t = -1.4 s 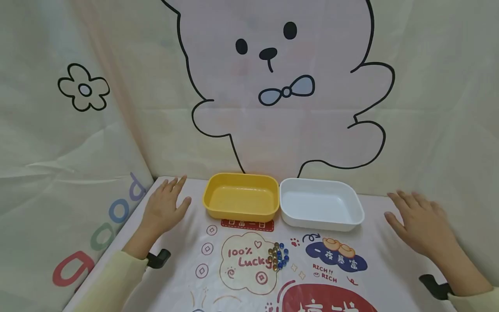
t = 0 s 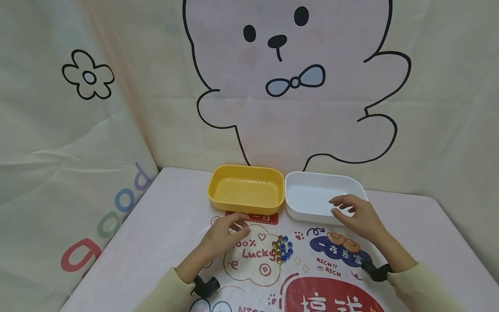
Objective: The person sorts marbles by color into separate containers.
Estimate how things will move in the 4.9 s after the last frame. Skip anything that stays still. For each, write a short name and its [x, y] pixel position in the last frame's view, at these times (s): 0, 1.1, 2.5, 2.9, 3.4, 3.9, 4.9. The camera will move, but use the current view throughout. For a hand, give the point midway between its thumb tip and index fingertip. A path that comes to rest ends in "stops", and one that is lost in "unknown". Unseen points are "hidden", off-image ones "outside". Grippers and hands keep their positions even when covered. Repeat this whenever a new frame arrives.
amber glass marble: [274, 251] [274, 251] [275, 251] [275, 251] [273, 250] [264, 228] [258, 190]
left hand: [253, 226] [276, 249] [280, 254] [279, 255] [276, 253] [269, 232] [262, 192]
right hand: [336, 209] [323, 216] stops

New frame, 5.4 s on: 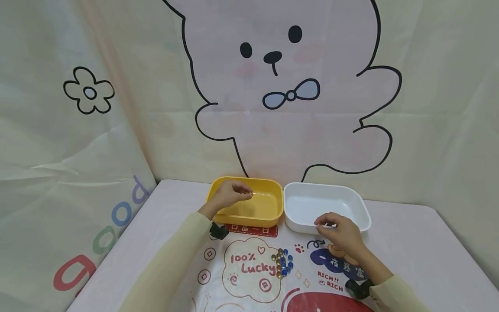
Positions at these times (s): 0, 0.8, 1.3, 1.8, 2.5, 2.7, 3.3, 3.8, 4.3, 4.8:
amber glass marble: [252, 193] [248, 198] [246, 202] [246, 204] [246, 196] stops
left hand: [255, 196] [251, 199] [250, 203] [250, 204] [250, 202] [248, 203] [251, 205] [255, 210] [259, 224] [268, 241]

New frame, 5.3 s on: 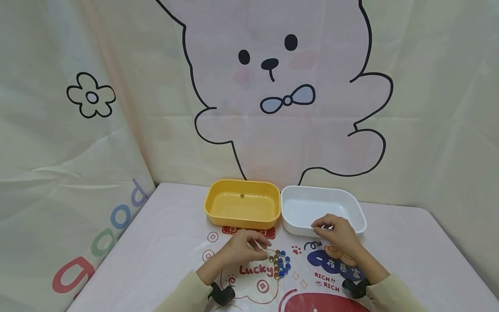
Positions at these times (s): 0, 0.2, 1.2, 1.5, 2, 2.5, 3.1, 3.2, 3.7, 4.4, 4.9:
amber glass marble: [271, 258] [271, 258] [273, 257] [273, 258] [273, 258] [273, 258] [272, 253] [271, 250] [266, 234] [259, 218] [254, 207]
left hand: [272, 252] [274, 256] [278, 261] [278, 262] [277, 262] [276, 262] [276, 255] [275, 253] [270, 238] [262, 220] [258, 209]

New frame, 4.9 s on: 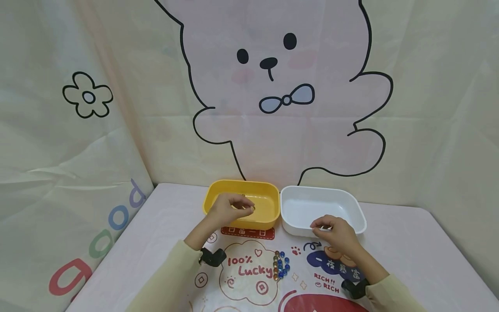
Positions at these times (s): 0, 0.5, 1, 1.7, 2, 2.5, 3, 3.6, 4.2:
amber glass marble: [253, 208] [251, 199] [251, 197] [251, 200] [248, 203] [247, 206] [246, 206] [242, 196] [242, 196]
left hand: [257, 210] [253, 201] [255, 198] [253, 202] [251, 204] [250, 208] [250, 209] [246, 202] [249, 204]

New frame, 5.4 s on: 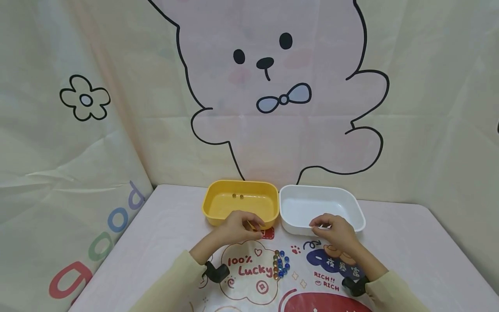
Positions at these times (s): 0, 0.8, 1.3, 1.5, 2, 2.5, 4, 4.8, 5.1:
amber glass marble: [277, 252] [277, 252] [277, 252] [277, 252] [277, 251] [277, 252] [277, 251] [272, 246] [270, 240]
left hand: [267, 233] [277, 249] [279, 252] [281, 252] [280, 254] [280, 254] [280, 254] [275, 249] [273, 243]

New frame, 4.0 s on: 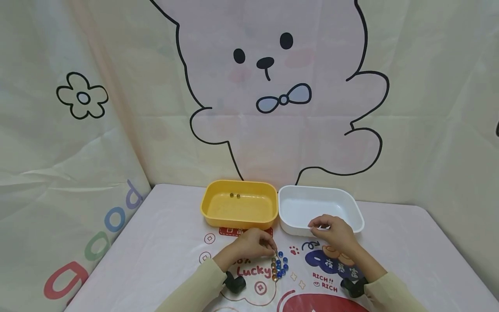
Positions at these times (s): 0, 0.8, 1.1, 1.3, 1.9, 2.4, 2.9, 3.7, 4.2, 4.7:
amber glass marble: [275, 251] [271, 247] [269, 240] [267, 234] [261, 220] [255, 208] [250, 201] [244, 200] [238, 202] [237, 205]
left hand: [279, 255] [274, 250] [271, 244] [269, 237] [264, 222] [258, 211] [253, 204] [246, 201] [241, 204] [240, 207]

